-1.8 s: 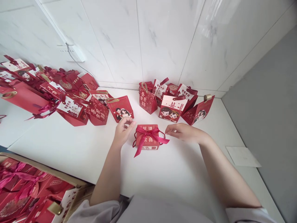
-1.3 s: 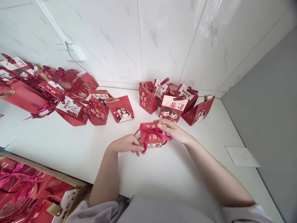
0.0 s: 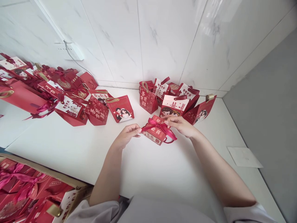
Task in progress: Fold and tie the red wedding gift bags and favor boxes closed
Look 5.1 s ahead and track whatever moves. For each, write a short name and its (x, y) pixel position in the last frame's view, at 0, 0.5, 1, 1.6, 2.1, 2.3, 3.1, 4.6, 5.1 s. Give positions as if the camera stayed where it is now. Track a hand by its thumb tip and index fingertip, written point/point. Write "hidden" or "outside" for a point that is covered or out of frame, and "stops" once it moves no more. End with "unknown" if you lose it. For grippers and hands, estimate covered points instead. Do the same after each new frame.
red favor box with ribbon bow: (155, 130) (159, 141) (160, 141) (160, 141) (159, 141) (159, 141) (154, 141) (151, 129) (151, 124)
left hand: (142, 129)/(141, 133) (140, 129)/(138, 134) (160, 138)/(159, 137) (159, 139)/(158, 139) (150, 135)/(150, 136) (152, 136)/(150, 139) (152, 132)/(145, 138) unknown
right hand: (166, 121)/(168, 128) (163, 123)/(160, 134) (163, 132)/(170, 137) (165, 133)/(171, 136) (174, 127)/(176, 133) (175, 140)/(184, 143) (171, 146)/(175, 151) (155, 138)/(158, 113) (152, 134)/(158, 112)

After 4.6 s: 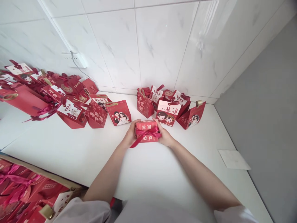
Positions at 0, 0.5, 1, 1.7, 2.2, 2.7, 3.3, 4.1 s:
red favor box with ribbon bow: (147, 132) (147, 128) (145, 125) (142, 125) (143, 126) (137, 122) (144, 124) (146, 124)

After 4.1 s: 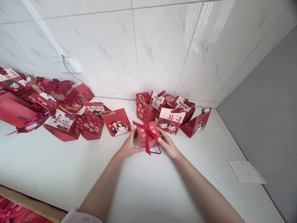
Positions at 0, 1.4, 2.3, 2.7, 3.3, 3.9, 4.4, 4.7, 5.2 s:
red favor box with ribbon bow: (148, 135) (142, 138) (145, 145) (146, 146) (146, 138) (145, 136) stops
left hand: (146, 149)/(142, 129) (134, 135)/(133, 124) (130, 129)/(133, 128) (128, 142)/(139, 128) (141, 144)/(140, 131) (138, 137)/(138, 129) stops
right hand: (158, 138)/(155, 127) (164, 133)/(160, 142) (167, 131)/(163, 143) (166, 131)/(163, 139) (161, 139)/(158, 127) (154, 145)/(156, 127) stops

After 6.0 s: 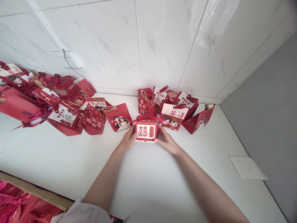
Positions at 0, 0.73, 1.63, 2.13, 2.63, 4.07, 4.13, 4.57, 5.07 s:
left hand: (138, 132)/(139, 124) (138, 132)/(139, 124) (138, 132)/(139, 125) (138, 132)/(139, 124) (138, 132)/(140, 124) (138, 131)/(140, 125) (137, 130)/(139, 125) (132, 125)/(145, 125) (134, 125)/(147, 126)

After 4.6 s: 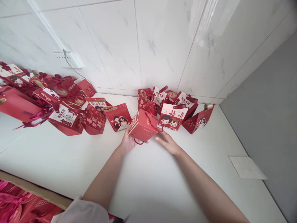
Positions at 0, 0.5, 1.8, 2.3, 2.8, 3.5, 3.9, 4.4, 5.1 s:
red favor box with ribbon bow: (143, 126) (146, 127) (145, 130) (145, 130) (145, 130) (144, 130) (144, 133) stops
left hand: (132, 125)/(145, 125) (134, 125)/(147, 126) (137, 129)/(137, 119) (134, 127)/(142, 126) (135, 128)/(138, 121) (140, 138)/(131, 119) (137, 131)/(137, 122) (129, 125)/(138, 126) (131, 126)/(140, 127)
right hand: (155, 138)/(152, 127) (157, 138)/(150, 131) (157, 139)/(157, 122) (156, 139)/(156, 123) (155, 139)/(157, 122) (161, 132)/(156, 132) (168, 126)/(163, 130) stops

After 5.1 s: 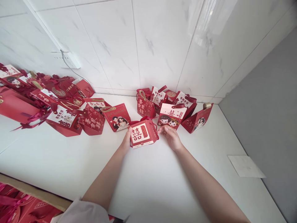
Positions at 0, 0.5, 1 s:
left hand: (130, 126)/(139, 127) (132, 127)/(140, 128) (132, 132)/(130, 119)

